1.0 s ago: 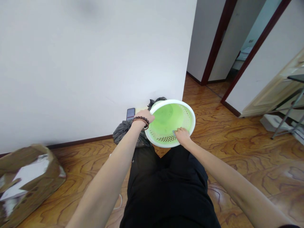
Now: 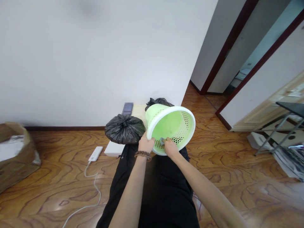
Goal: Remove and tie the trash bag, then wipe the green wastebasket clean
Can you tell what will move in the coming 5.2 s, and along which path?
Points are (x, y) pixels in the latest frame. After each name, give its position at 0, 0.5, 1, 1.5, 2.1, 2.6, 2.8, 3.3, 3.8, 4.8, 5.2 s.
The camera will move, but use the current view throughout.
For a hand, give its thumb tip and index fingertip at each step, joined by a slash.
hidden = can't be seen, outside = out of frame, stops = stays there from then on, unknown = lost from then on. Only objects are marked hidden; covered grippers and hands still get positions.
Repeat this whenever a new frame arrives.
small gray cloth: (162, 141) (172, 137) (176, 136) (167, 142) (169, 139) (180, 128) (176, 133) (167, 136) (169, 137) (170, 133) (176, 131)
left hand: (152, 139)/(152, 132) (152, 138)/(149, 130) (152, 139)/(150, 130) (152, 139)/(151, 130) (152, 139)/(151, 132) (153, 139)/(152, 131) (151, 139)/(151, 132) (153, 135)/(154, 136) (159, 139)/(159, 139) (160, 141)/(157, 139) (161, 145)/(158, 141)
right hand: (167, 143)/(164, 142) (176, 138)/(175, 139) (178, 136)/(178, 137) (172, 143)/(170, 142) (169, 140)/(172, 141) (180, 130)/(180, 130) (179, 134)/(178, 134) (170, 138)/(168, 137) (172, 138)/(170, 136) (173, 133)/(172, 133) (180, 132)/(178, 132)

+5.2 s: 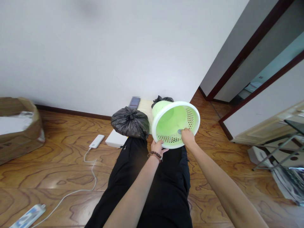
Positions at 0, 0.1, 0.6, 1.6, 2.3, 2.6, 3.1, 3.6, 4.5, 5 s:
small gray cloth: (180, 132) (172, 137) (180, 130) (164, 139) (164, 139) (176, 134) (164, 137) (167, 139) (165, 138) (172, 134)
right hand: (184, 133)/(182, 133) (176, 138)/(174, 137) (184, 131)/(182, 131) (166, 140)/(163, 137) (166, 141)/(164, 138) (180, 136)/(178, 135) (168, 138)/(166, 136) (170, 139)/(168, 138) (168, 139)/(166, 136) (176, 135)/(174, 134)

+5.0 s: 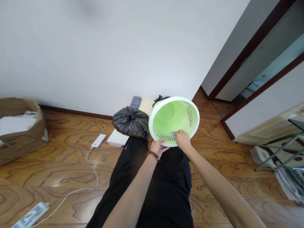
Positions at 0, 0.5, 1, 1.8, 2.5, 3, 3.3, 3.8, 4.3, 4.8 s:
green wastebasket with white rim: (174, 122) (175, 120) (181, 126) (177, 123) (179, 123) (176, 122) (179, 124) (180, 125) (177, 121) (176, 122)
small gray cloth: (173, 134) (172, 133) (170, 137) (167, 136) (180, 133) (177, 133) (179, 135) (170, 139) (175, 136) (175, 135)
left hand: (165, 140)/(162, 137) (163, 134)/(164, 135) (164, 134)/(167, 139) (165, 136)/(166, 138) (167, 140)/(167, 139) (166, 140)/(165, 138) (167, 141)/(166, 138) (169, 143)/(167, 140) (166, 139)/(164, 136) (164, 139)/(161, 136)
right hand: (177, 135)/(175, 134) (177, 134)/(174, 133) (174, 137)/(172, 136) (172, 137)/(169, 135) (183, 134)/(182, 134) (181, 136)/(179, 135) (183, 134)/(183, 135) (174, 140)/(172, 139) (180, 137)/(177, 135) (180, 136)/(178, 134)

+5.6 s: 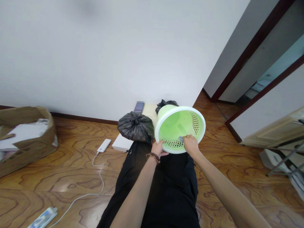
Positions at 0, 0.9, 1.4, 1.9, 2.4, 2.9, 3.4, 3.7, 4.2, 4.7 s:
small gray cloth: (181, 139) (181, 140) (172, 142) (169, 145) (175, 143) (178, 142) (178, 143) (185, 140) (175, 142) (172, 143)
right hand: (187, 140)/(185, 140) (185, 141)/(185, 142) (176, 142)/(174, 141) (172, 145)/(170, 144) (180, 145)/(178, 144) (184, 144)/(182, 143) (184, 143)/(181, 143) (189, 142)/(188, 141) (180, 142)/(177, 141) (175, 144)/(173, 142)

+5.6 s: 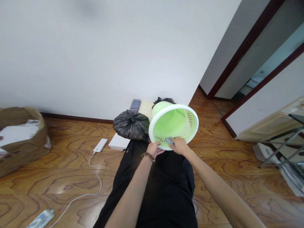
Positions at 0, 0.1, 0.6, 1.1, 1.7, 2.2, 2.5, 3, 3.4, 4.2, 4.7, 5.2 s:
small gray cloth: (170, 141) (170, 141) (169, 140) (173, 133) (171, 142) (167, 144) (168, 142) (171, 142) (171, 142) (174, 140) (170, 141) (172, 142)
right hand: (170, 144)/(170, 139) (173, 143)/(171, 139) (171, 141)/(170, 141) (177, 128)/(176, 130) (175, 138)/(173, 136) (169, 147)/(167, 142) (172, 145)/(169, 143) (172, 142)/(173, 142) (176, 144)/(169, 138) (179, 142)/(177, 139) (172, 141)/(172, 142) (173, 145)/(174, 141)

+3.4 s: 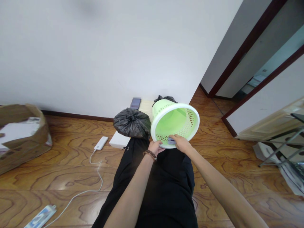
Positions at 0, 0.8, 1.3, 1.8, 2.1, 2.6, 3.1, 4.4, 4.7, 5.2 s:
small gray cloth: (171, 140) (175, 139) (170, 139) (172, 140) (172, 139) (171, 139) (169, 140) (180, 129) (171, 143) (171, 141)
right hand: (177, 143)/(169, 137) (179, 140)/(177, 137) (172, 139)/(172, 140) (173, 143)/(174, 139) (174, 139)/(175, 137) (175, 141)/(171, 137) (170, 141)/(170, 141) (182, 131)/(179, 128) (173, 147)/(171, 144) (177, 145)/(174, 143)

